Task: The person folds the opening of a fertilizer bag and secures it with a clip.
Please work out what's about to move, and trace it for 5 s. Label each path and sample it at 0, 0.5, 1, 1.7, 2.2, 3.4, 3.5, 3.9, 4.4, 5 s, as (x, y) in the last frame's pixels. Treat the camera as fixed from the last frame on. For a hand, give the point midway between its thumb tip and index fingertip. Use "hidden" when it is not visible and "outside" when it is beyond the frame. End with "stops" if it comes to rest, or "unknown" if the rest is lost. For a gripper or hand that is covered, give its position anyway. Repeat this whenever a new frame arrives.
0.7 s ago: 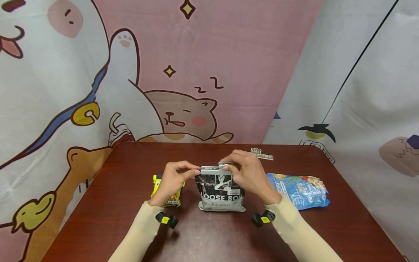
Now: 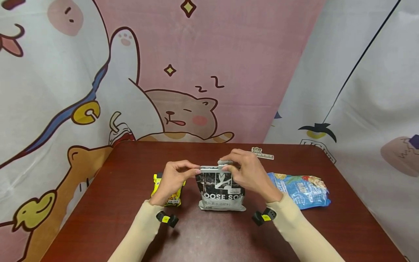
left hand: (205, 170) (205, 170) (205, 169) (205, 168) (205, 165) (204, 161) (204, 161) (203, 162) (203, 164) (203, 168)
right hand: (225, 165) (228, 165) (244, 155) (249, 169) (249, 166) (243, 164) (243, 164) (240, 165) (239, 166) (239, 169)

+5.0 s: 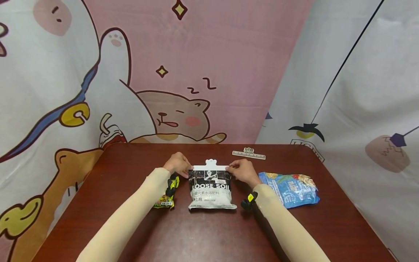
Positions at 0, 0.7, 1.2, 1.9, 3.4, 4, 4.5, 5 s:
left hand: (196, 169) (197, 167) (200, 159) (221, 162) (281, 209) (285, 212) (282, 208) (276, 202)
right hand: (232, 169) (233, 167) (242, 162) (259, 163) (270, 175) (271, 175) (273, 172) (274, 169)

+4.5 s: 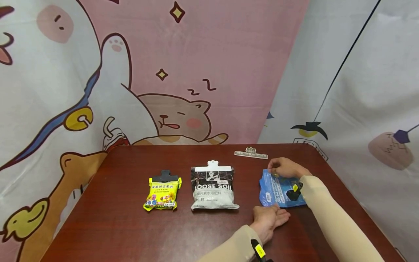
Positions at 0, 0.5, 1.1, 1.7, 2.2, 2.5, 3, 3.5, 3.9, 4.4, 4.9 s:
blue fertilizer bag: (284, 189) (282, 187) (283, 186) (283, 184) (282, 182) (279, 182) (276, 179) stops
left hand: (285, 208) (279, 202) (276, 196) (270, 185) (266, 177) (262, 172) (261, 167) (261, 166) (260, 168) (261, 169) (257, 164)
right hand: (275, 172) (276, 168) (278, 165) (284, 159) (293, 155) (295, 156) (302, 160) (302, 165) (301, 167) (299, 166) (299, 162)

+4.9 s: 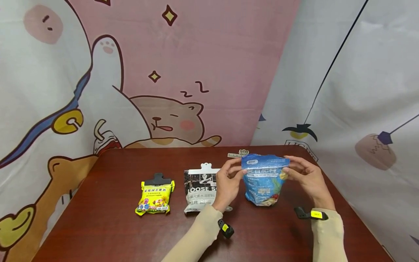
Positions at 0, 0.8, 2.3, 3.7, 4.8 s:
blue fertilizer bag: (264, 180) (264, 181) (265, 187) stops
left hand: (250, 165) (253, 168) (264, 170) (270, 172) (265, 172)
right hand: (290, 163) (287, 165) (279, 171) (275, 172) (278, 172)

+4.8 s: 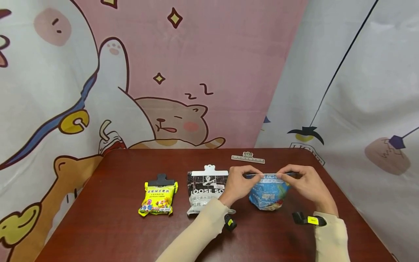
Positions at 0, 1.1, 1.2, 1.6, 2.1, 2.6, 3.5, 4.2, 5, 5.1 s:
left hand: (269, 175) (264, 176) (263, 175) (263, 175) (259, 175) (256, 173) (256, 174) (253, 160) (256, 154) (256, 155)
right hand: (283, 175) (287, 175) (287, 174) (288, 174) (292, 174) stops

